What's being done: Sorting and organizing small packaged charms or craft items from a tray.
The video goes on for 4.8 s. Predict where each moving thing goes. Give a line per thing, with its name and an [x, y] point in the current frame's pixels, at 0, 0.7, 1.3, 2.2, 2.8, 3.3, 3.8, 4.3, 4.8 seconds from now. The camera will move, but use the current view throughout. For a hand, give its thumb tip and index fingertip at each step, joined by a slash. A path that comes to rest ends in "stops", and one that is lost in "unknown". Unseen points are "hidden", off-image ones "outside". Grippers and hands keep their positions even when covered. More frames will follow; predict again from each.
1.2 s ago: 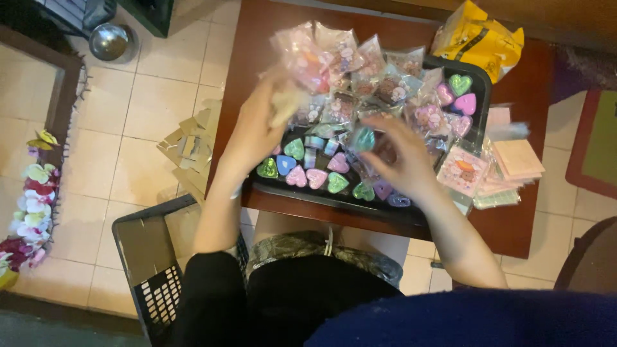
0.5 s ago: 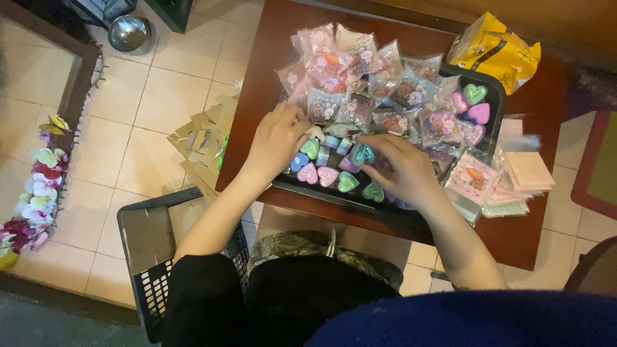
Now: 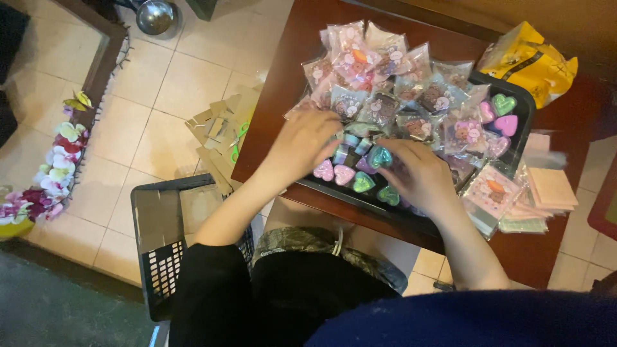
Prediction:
teal foil heart: [380, 156] [321, 143] [318, 136] [395, 107] [410, 119] [366, 85] [360, 109] [381, 95] [473, 158]
empty pink cellophane bag: [551, 188] [551, 188] [545, 173] [537, 153] [549, 145] [545, 147] [534, 149] [547, 142] [543, 132]
left hand: [338, 145]/[339, 127] [320, 155]/[319, 125] [320, 150]/[314, 123] [390, 118]/[404, 91] [408, 130]/[416, 101] [352, 68]/[383, 87] [353, 80]/[368, 105] [390, 112]/[382, 78] [466, 169]/[485, 149]
right hand: [381, 170]/[380, 141] [375, 173]/[377, 157] [524, 176]/[546, 150] [539, 162]/[548, 146] [551, 141]/[563, 135] [553, 148]/[558, 139] [528, 164]/[540, 147] [544, 145]/[550, 143] [545, 127]/[552, 128]

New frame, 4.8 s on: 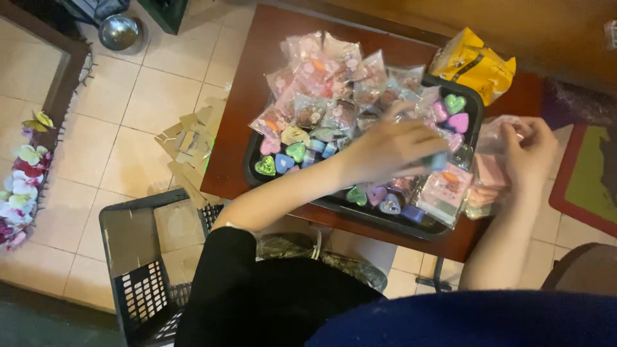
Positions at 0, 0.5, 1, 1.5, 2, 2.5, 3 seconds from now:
teal foil heart: [437, 160] [465, 164] [485, 167] [485, 115] [376, 102] [372, 121] [381, 123]
empty pink cellophane bag: [501, 133] [511, 133] [587, 125] [509, 114] [382, 108] [368, 127] [362, 122]
left hand: [431, 171]/[446, 151] [491, 166]/[502, 147] [473, 173]/[493, 155] [479, 129]/[485, 106] [372, 114]/[380, 91] [370, 135]/[377, 103] [362, 127]/[363, 98]
right hand: [505, 128]/[511, 129] [514, 132]/[520, 134] [598, 125]/[600, 133] [522, 118]/[531, 115] [362, 146]/[380, 114] [369, 143]/[385, 118] [372, 135]/[394, 114]

